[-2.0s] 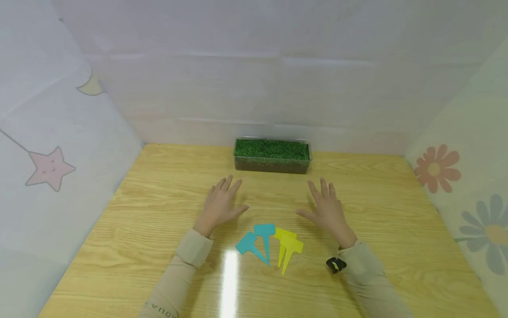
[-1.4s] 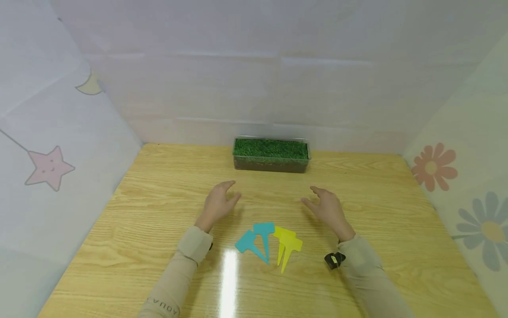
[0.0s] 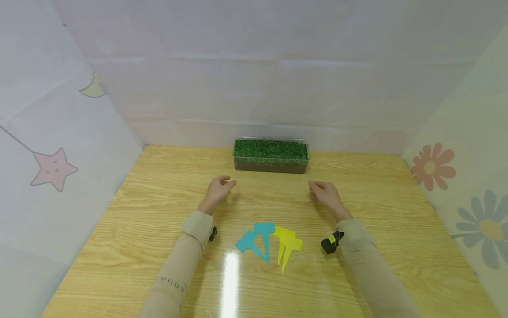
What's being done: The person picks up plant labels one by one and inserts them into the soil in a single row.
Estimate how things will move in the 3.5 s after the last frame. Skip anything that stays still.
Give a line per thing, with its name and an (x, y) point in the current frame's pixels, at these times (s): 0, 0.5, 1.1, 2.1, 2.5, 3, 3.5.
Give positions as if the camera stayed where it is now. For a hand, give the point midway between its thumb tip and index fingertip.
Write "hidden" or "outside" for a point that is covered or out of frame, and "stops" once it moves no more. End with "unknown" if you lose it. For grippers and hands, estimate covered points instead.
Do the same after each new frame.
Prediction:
left hand: (238, 180) (237, 174) (233, 165) (235, 154) stops
right hand: (316, 183) (318, 176) (318, 170) (318, 160) stops

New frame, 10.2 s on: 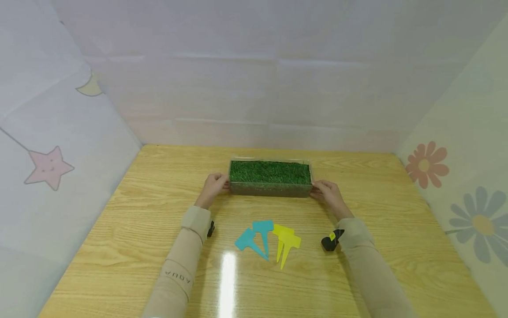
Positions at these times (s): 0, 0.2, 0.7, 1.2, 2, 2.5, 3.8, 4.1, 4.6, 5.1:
left hand: (234, 178) (233, 178) (233, 178) (233, 179) (233, 180) (233, 180) (231, 181) (231, 185) (233, 189) (232, 190)
right hand: (317, 184) (317, 184) (318, 185) (318, 185) (317, 186) (318, 186) (320, 192) (317, 199) (308, 216) (302, 227)

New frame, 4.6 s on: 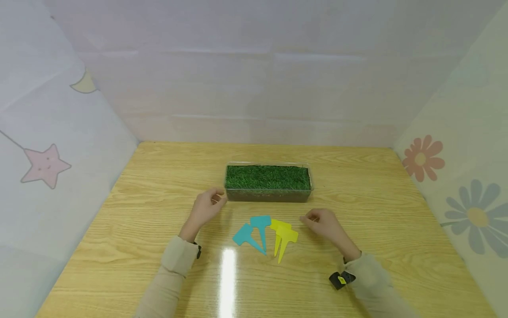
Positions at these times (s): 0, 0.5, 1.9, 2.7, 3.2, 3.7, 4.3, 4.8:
left hand: (231, 196) (230, 198) (238, 204) stops
right hand: (308, 221) (303, 233) (300, 240) (300, 238) (296, 237) stops

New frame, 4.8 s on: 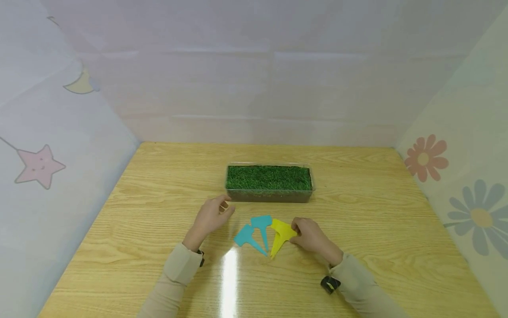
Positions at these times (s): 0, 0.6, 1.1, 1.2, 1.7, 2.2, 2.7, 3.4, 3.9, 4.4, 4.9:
yellow T-shaped plant label: (284, 237) (284, 235) (282, 234) (281, 233) (277, 226) (276, 218) (274, 214) stops
left hand: (238, 205) (239, 205) (241, 205) (242, 205) (243, 204) (246, 204) (252, 206) (264, 210) (272, 213) stops
right hand: (297, 237) (300, 233) (297, 231) (297, 232) (294, 226) (291, 216) (288, 211) (286, 213) (284, 213) stops

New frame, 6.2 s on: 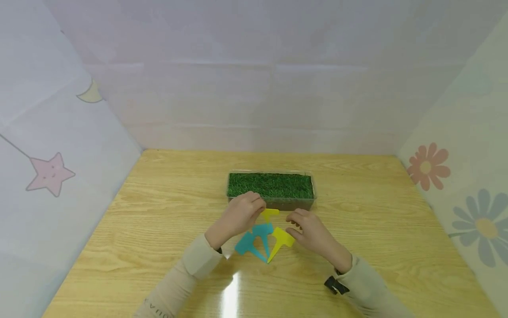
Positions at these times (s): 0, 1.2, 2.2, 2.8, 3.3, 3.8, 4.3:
yellow T-shaped plant label: (268, 215) (253, 191) (245, 179) (238, 175) stops
left hand: (269, 210) (253, 188) (244, 176) (237, 172) (236, 173) (238, 176) (239, 176)
right hand: (291, 229) (301, 233) stops

